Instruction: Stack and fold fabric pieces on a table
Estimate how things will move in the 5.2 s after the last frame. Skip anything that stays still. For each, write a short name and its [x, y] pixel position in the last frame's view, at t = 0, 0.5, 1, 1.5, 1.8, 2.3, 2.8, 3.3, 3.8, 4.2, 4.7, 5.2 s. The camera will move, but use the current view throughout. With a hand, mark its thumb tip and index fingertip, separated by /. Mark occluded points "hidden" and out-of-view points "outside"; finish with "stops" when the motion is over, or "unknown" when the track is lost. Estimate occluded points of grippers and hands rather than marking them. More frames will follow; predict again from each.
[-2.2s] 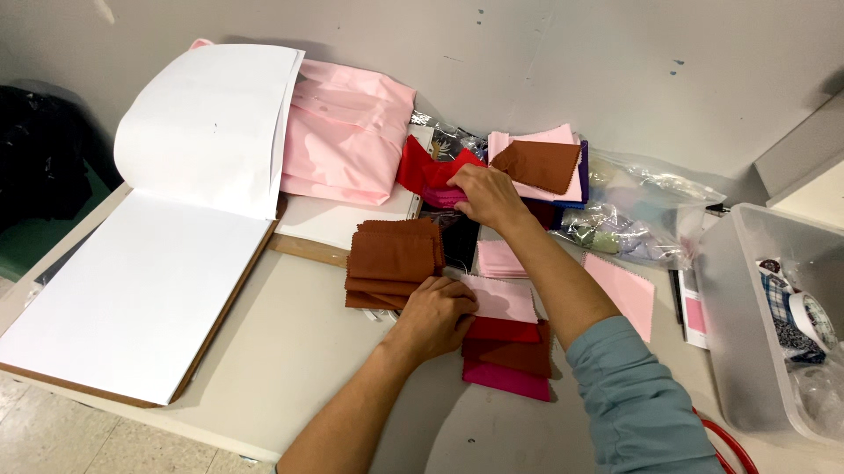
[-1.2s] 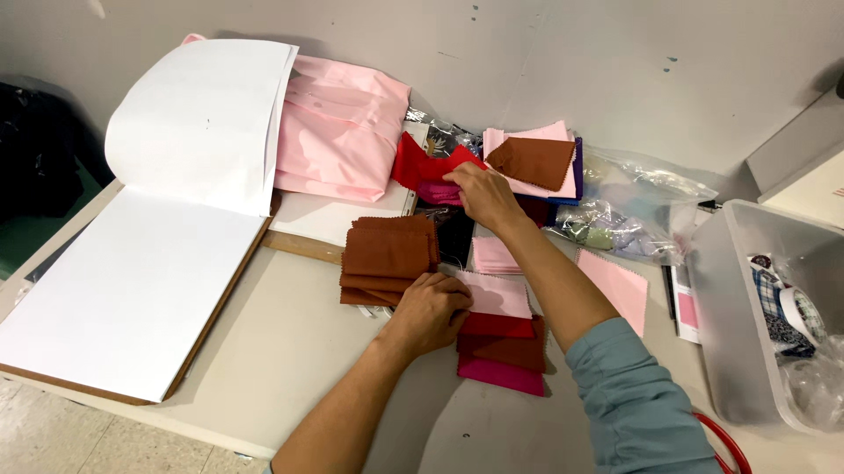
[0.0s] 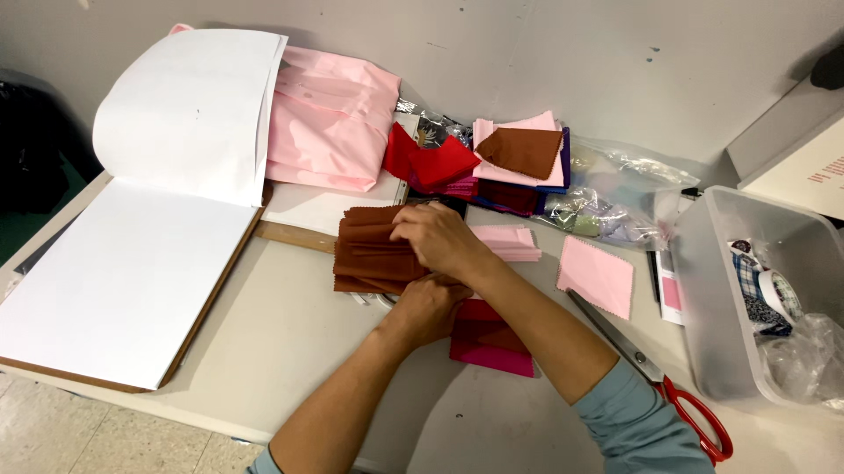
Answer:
folded light pink fabric swatch: hidden hidden hidden [490, 281] [491, 283] [493, 284] [501, 282] [500, 283] [496, 280] [521, 293] [526, 298] [516, 300]
folded red fabric swatch: [475, 311] [475, 311] [475, 311] [475, 311] [475, 311] [475, 311] [506, 313] [505, 312] [501, 309] [520, 321] [526, 322] [519, 323]
folded brown fabric swatch: [488, 333] [488, 333] [488, 333] [488, 333] [488, 333] [488, 333] [499, 337] [495, 326] [495, 320] [523, 333] [528, 327] [518, 329]
folded magenta fabric swatch: [492, 358] [492, 358] [492, 358] [492, 358] [492, 358] [492, 358] [492, 358] [492, 358] [492, 358] [492, 358] [503, 352] [437, 289]
left hand: [463, 300]/[465, 301] [463, 296]/[458, 300] [462, 295]/[457, 301] [461, 301]/[473, 297] [461, 302]/[473, 296] [463, 301]/[476, 296] [490, 350]/[490, 312] [473, 334]/[487, 313] [462, 324]/[488, 308] [467, 311]/[486, 307] [471, 364]/[485, 355] [416, 305]/[420, 286]
right hand: [405, 235]/[400, 240] [389, 285]/[390, 253] [393, 279]/[391, 259] [522, 277]/[519, 266] [545, 302]/[542, 287] [548, 309]/[540, 296] [523, 365]/[526, 340] [528, 339]/[518, 321] [528, 320]/[518, 309] [555, 334]/[549, 324] [559, 345]/[550, 331] [547, 346]/[538, 328]

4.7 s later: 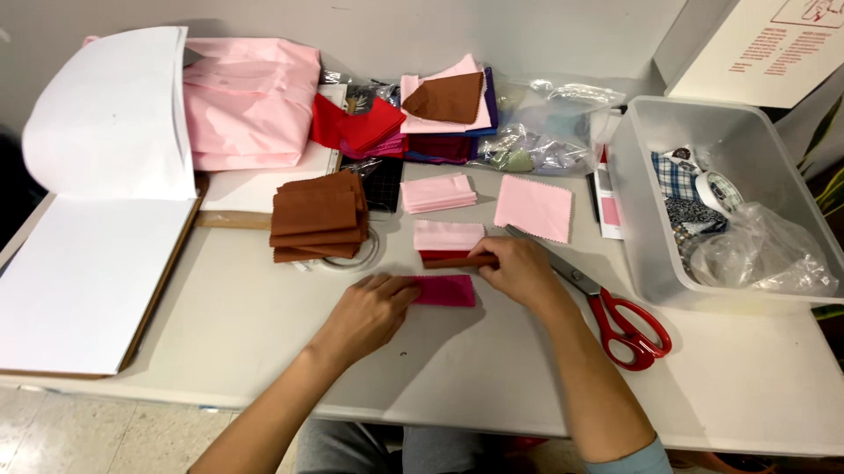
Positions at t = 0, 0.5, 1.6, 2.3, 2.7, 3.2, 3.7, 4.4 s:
folded light pink fabric swatch: [448, 236] [440, 239] [470, 209] [472, 200] [463, 202] [418, 234] [415, 241] [417, 243]
folded red fabric swatch: [444, 255] [438, 256] [418, 281] stops
folded brown fabric swatch: [458, 263] [449, 266] [428, 308] stops
folded magenta fabric swatch: [438, 291] [365, 242] [420, 258] [448, 225] [432, 256] [427, 262] stops
left hand: [401, 304]/[415, 294] [340, 258]/[341, 241] [387, 257]/[396, 253] [433, 221]/[433, 218] [399, 257]/[405, 253] [391, 264]/[395, 270] [380, 270]/[391, 272] [377, 278]/[394, 274]
right hand: [484, 274]/[475, 263] [474, 277]/[464, 262] [473, 224]/[472, 224] [483, 214]/[486, 211] [469, 220]/[477, 214] [441, 248]/[442, 245] [450, 249]/[438, 253] [461, 243]/[444, 254]

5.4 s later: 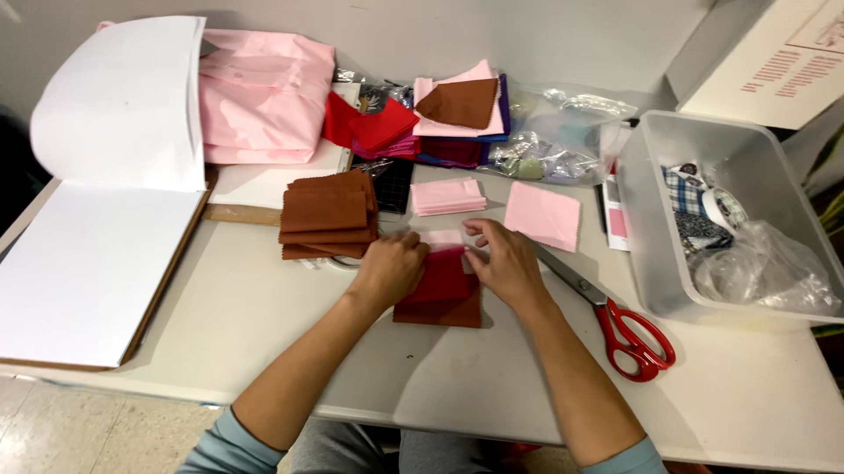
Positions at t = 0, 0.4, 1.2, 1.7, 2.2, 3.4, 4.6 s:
folded light pink fabric swatch: [435, 240] [448, 228] [440, 245] [432, 248] [425, 246] [427, 238] [443, 279]
folded magenta fabric swatch: [443, 261] [431, 238] [437, 264] [428, 272] [428, 272] [423, 262] [440, 295]
left hand: [421, 263]/[422, 253] [411, 249]/[417, 242] [422, 273]/[425, 251] [404, 258]/[414, 256] [383, 247]/[388, 241] [397, 243]/[400, 250] [405, 267]/[407, 253]
right hand: [471, 258]/[466, 229] [486, 259]/[481, 240] [478, 273]/[471, 246] [476, 263]/[465, 248] [475, 267]/[463, 264] [463, 260]/[456, 259] [468, 313]/[473, 301]

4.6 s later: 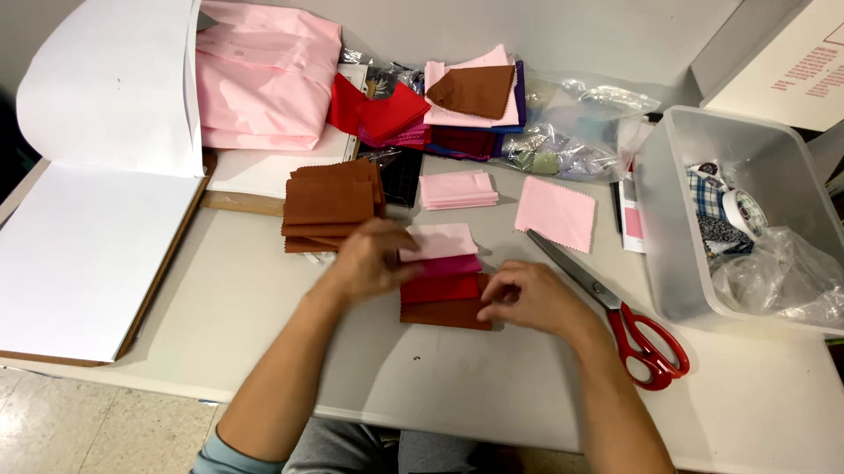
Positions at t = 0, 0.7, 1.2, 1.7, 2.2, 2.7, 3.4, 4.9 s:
folded red fabric swatch: [439, 288] [439, 279] [443, 293] [447, 322] stops
folded brown fabric swatch: [446, 313] [435, 308] [550, 210] [457, 240] [465, 253] [458, 249] stops
left hand: [416, 266]/[419, 252] [411, 278]/[424, 267] [408, 291]/[418, 287] [422, 319]/[434, 314] [425, 272]/[438, 252] [425, 263]/[437, 254] [411, 251]/[423, 255] [395, 249]/[420, 253]
right hand: [482, 316]/[486, 304] [461, 311]/[459, 308] [576, 225]/[580, 219] [470, 256]/[460, 253] [492, 276]/[482, 275] [479, 269]/[472, 267] [498, 272]/[485, 270] [503, 262]/[497, 249]

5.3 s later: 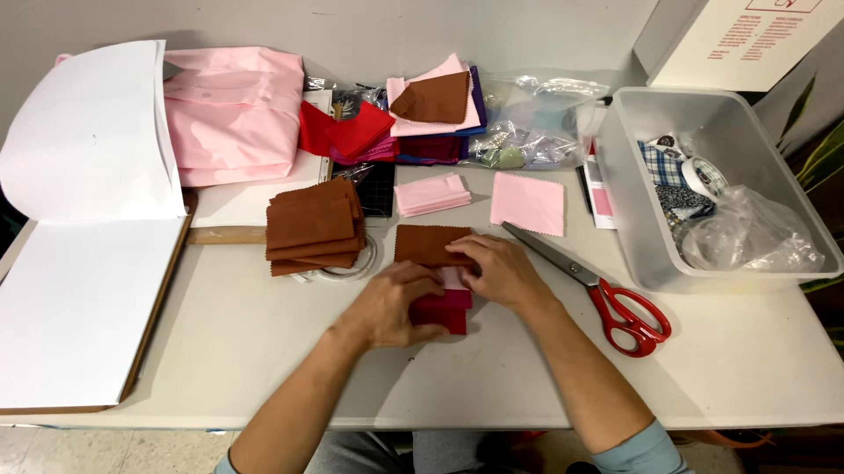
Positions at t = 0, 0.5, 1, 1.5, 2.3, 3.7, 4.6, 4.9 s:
folded light pink fabric swatch: [446, 276] [437, 266] [428, 259] [384, 204] [413, 234] [412, 246] stops
folded red fabric swatch: [440, 320] [441, 318] [435, 279] [346, 216] [434, 266] [424, 289] stops
folded brown fabric swatch: [433, 245] [495, 200] [535, 205] [468, 211] [420, 302] [434, 314] stops
folded magenta fabric swatch: [444, 299] [451, 297] [452, 270] [355, 179] [438, 249] [420, 270] stops
left hand: [443, 327]/[444, 296] [419, 330]/[448, 293] [412, 290]/[431, 273] [357, 221]/[356, 218] [409, 259]/[425, 242] [376, 251]/[391, 244] [391, 273]/[393, 262] [390, 273]/[392, 264]
right hand: [465, 272]/[450, 251] [514, 207]/[513, 206] [550, 212]/[555, 210] [494, 234]/[500, 230] [462, 306]/[444, 308] [461, 303]/[461, 286] [457, 307]/[468, 283] [460, 305]/[476, 283]

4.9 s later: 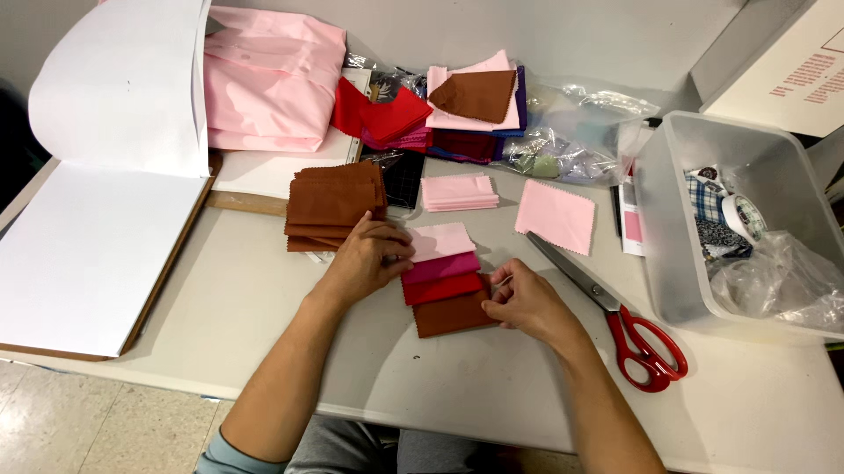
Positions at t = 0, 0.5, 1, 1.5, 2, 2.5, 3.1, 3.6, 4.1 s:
left hand: [409, 266]/[412, 256] [422, 247]/[437, 226] [396, 231]/[403, 209] [386, 224]/[404, 204] [383, 222]/[404, 204] [385, 222]/[404, 204] [384, 222]/[403, 204] [384, 221]/[403, 204] [377, 221]/[396, 206]
right hand: [477, 309]/[495, 289] [524, 231]/[507, 209] [508, 226]/[486, 210] [518, 235]/[497, 219] [514, 235]/[496, 219] [513, 235]/[497, 219] [515, 235]/[498, 219] [516, 234]/[498, 220] [529, 230]/[506, 216]

